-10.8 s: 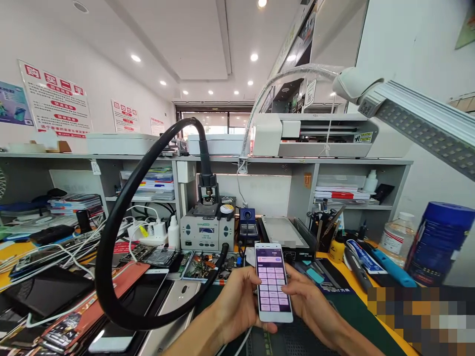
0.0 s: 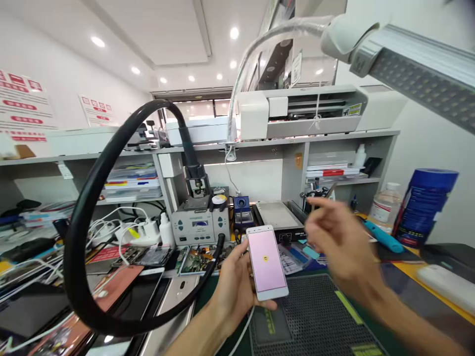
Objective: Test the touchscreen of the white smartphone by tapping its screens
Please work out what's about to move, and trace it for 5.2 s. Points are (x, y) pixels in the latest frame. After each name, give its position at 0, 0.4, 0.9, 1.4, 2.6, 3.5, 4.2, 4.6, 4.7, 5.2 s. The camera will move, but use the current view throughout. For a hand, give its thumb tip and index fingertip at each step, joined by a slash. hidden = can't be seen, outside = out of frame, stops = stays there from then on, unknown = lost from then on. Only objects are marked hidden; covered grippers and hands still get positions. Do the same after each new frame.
white smartphone: (267, 262) (269, 264) (274, 271) (278, 274) (273, 268) (268, 264) (269, 266) (277, 274) stops
left hand: (249, 239)/(276, 249) (251, 240)/(278, 252) (257, 249)/(279, 257) (266, 266)/(282, 263) (250, 242)/(278, 252) (247, 239)/(272, 250) (248, 241)/(273, 252) (253, 244)/(281, 259) (253, 244)/(282, 260) (250, 243)/(279, 256)
right hand: (302, 227)/(297, 211) (288, 272)/(266, 250) (284, 284)/(263, 253) (278, 274)/(265, 256) (288, 268)/(277, 242) (293, 277)/(280, 271) (292, 284)/(283, 285) (284, 279)/(273, 250) (280, 301)/(268, 279) (293, 287)/(289, 294)

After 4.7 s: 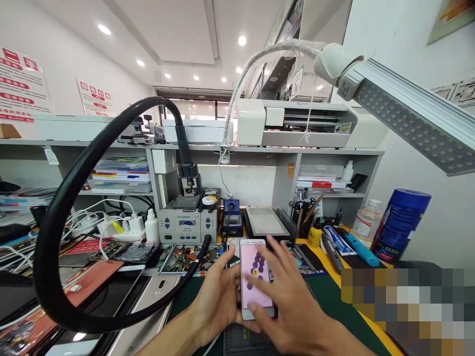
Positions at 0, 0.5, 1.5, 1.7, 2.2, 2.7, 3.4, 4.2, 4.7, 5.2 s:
white smartphone: (256, 278) (254, 276) (253, 273) (249, 269) (248, 266) (246, 263) (245, 263) (256, 277) (258, 279) (258, 282)
left hand: (235, 247)/(261, 265) (233, 245)/(259, 260) (232, 244)/(258, 258) (229, 242)/(255, 253) (226, 239)/(254, 251) (225, 238)/(252, 251) (224, 237)/(251, 250) (236, 249)/(263, 263) (238, 251)/(267, 267) (239, 253)/(269, 268)
right hand: (255, 305)/(245, 283) (268, 292)/(264, 298) (269, 326)/(270, 343) (269, 319)/(263, 324) (272, 328)/(270, 340) (271, 326)/(271, 338) (276, 312)/(276, 323) (271, 329)/(266, 332) (271, 337)/(266, 340) (274, 331)/(265, 328)

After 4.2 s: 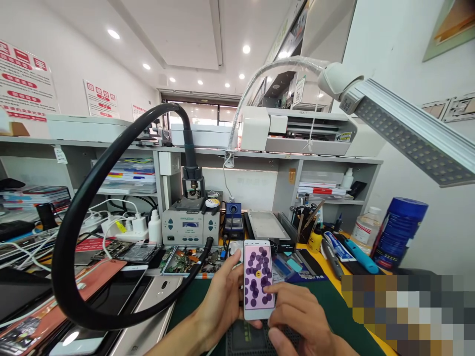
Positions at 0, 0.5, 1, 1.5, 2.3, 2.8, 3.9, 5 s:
left hand: (241, 251)/(266, 265) (243, 253)/(270, 270) (244, 254)/(272, 270) (243, 253)/(269, 271) (241, 252)/(268, 270) (239, 250)/(265, 266) (236, 248)/(264, 265) (233, 245)/(259, 258)
right hand: (275, 329)/(270, 332) (275, 336)/(270, 340) (277, 331)/(269, 328) (272, 323)/(263, 316) (281, 314)/(279, 327) (278, 330)/(273, 336) (272, 344)/(258, 335) (280, 309)/(268, 299)

